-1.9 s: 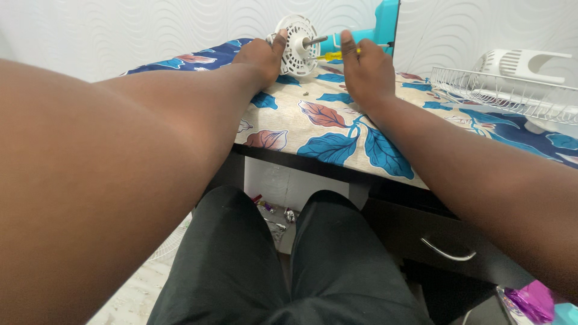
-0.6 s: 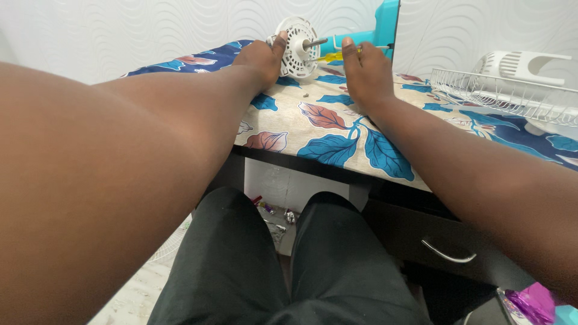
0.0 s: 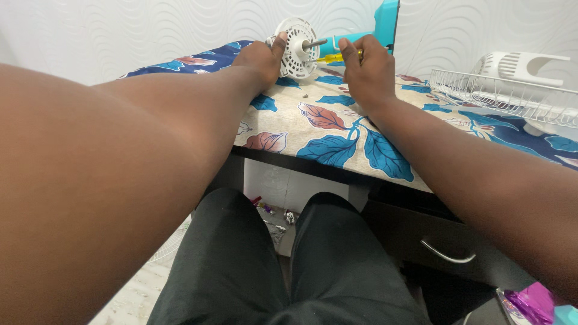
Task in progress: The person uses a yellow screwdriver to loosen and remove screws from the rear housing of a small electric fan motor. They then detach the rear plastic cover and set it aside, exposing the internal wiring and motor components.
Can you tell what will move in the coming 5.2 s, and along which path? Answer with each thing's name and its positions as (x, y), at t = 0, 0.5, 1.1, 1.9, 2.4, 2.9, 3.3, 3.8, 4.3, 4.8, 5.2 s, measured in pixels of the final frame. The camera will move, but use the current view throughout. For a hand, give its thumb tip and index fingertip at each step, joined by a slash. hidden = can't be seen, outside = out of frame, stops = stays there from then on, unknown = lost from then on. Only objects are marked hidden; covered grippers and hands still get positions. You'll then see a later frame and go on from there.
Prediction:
yellow screwdriver: (334, 58) (333, 62) (332, 57) (334, 58) (328, 61) (329, 69) (334, 64) (331, 70) (336, 76) (340, 83) (345, 89)
teal table fan body with white-plated motor: (301, 48) (301, 48) (301, 47) (300, 47) (300, 47) (299, 47) (299, 47) (300, 48) (301, 48) (306, 48) (318, 62)
small metal screw: (306, 96) (306, 96) (306, 96) (306, 96) (306, 96) (306, 96) (306, 96) (306, 96) (305, 94) (316, 79) (335, 55)
right hand: (344, 45)/(351, 58) (340, 48)/(351, 59) (340, 52)/(354, 49) (348, 45)/(344, 71) (331, 55)/(347, 60) (333, 59)/(347, 81) (328, 64)/(339, 56) (337, 62)/(351, 63) (307, 98)/(307, 92) (318, 80)/(324, 77) (337, 56)/(341, 55)

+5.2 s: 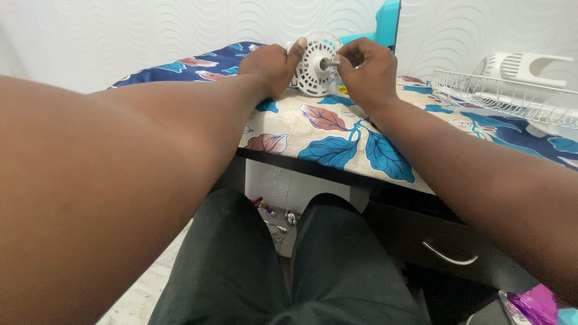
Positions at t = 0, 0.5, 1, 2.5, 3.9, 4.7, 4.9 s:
yellow screwdriver: (342, 89) (342, 89) (342, 89) (344, 87) (343, 50) stops
small metal screw: (336, 56) (332, 53) (324, 47) hidden hidden hidden hidden
left hand: (304, 42)/(284, 71) (308, 45)/(285, 74) (307, 43)/(285, 74) (313, 59)/(282, 69) (306, 70)/(277, 70) stops
right hand: (338, 58)/(342, 57) (334, 55)/(340, 54) (326, 52)/(331, 52) (351, 85)/(356, 82) (349, 53)/(351, 45) (346, 36)/(359, 38) (345, 39)/(364, 53)

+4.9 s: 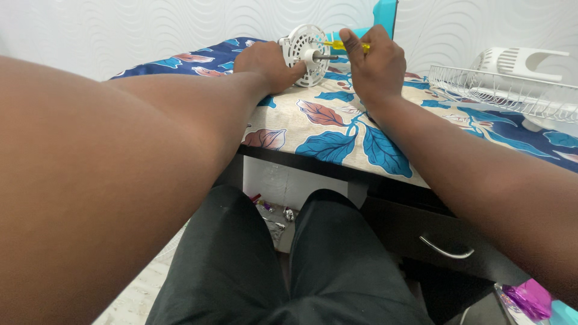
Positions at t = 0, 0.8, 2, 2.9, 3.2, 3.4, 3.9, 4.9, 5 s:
right hand: (343, 34)/(363, 48) (353, 32)/(361, 30) (345, 33)/(357, 35) (353, 27)/(362, 34) (350, 35)/(356, 34) (344, 33)/(362, 41) (346, 37)/(366, 52) (346, 36)/(364, 43) (343, 38)/(363, 55)

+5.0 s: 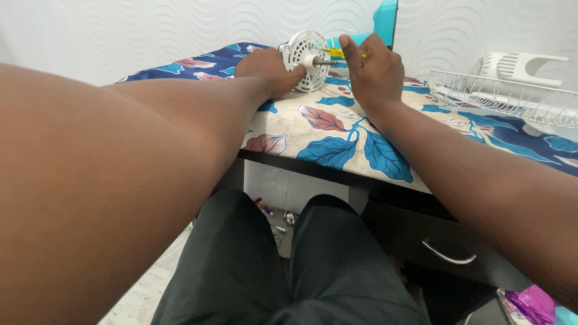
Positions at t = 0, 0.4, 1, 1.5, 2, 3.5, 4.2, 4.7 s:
right hand: (342, 41)/(363, 58) (342, 45)/(357, 43) (337, 51)/(349, 44) (339, 42)/(353, 57) (339, 49)/(348, 42) (336, 49)/(347, 49) (339, 47)/(354, 43) (339, 48)/(353, 44)

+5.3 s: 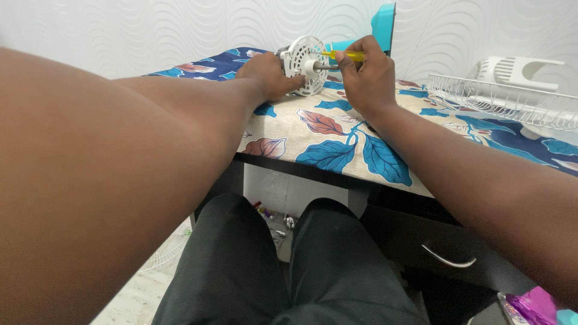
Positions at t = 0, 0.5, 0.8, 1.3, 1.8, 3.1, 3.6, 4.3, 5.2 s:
yellow screwdriver: (339, 55) (340, 58) (342, 58) (346, 61) (351, 69) (332, 94) stops
teal table fan body with white-plated motor: (308, 66) (308, 66) (309, 66) (308, 64) (308, 65) (306, 66) (304, 66) (296, 72) (166, 5)
left hand: (306, 82)/(286, 77) (304, 81)/(284, 83) (302, 85)/(288, 81) (307, 76)/(284, 70) (306, 76)/(271, 43) (303, 79)/(282, 46) (299, 80)/(287, 34) (300, 91)/(289, 47) (304, 69)/(298, 32)
right hand: (337, 53)/(351, 54) (337, 55)/(354, 59) (343, 54)/(356, 60) (348, 54)/(360, 61) (358, 61)/(369, 68) (329, 79)/(335, 76) (331, 74)/(335, 73) (334, 78)/(335, 79) (331, 73)/(330, 78)

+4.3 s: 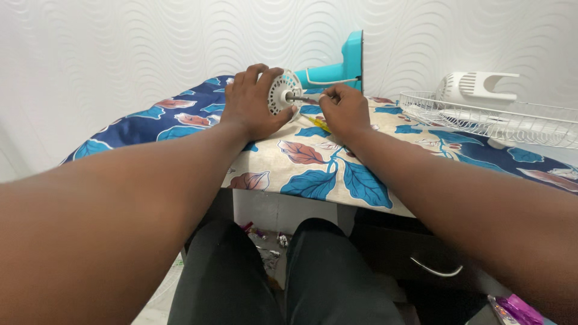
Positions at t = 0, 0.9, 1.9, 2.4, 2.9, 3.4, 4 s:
teal table fan body with white-plated motor: (286, 94) (157, 38) stops
white slotted plastic motor cover: (475, 88) (475, 88) (475, 88) (475, 88) (361, 37) (362, 29) (347, 16)
left hand: (290, 112)/(279, 71) (294, 92)/(286, 58) (326, 48)/(323, 26) (325, 46)/(319, 28) (337, 61)/(331, 44) (346, 64)/(341, 46) (343, 33)/(321, 19)
right hand: (323, 97)/(325, 98) (320, 93)/(320, 98) (365, 13)/(373, 18) (366, 17)/(374, 24) (371, 22)/(385, 29) (371, 22)/(388, 30) (360, 17)/(366, 33)

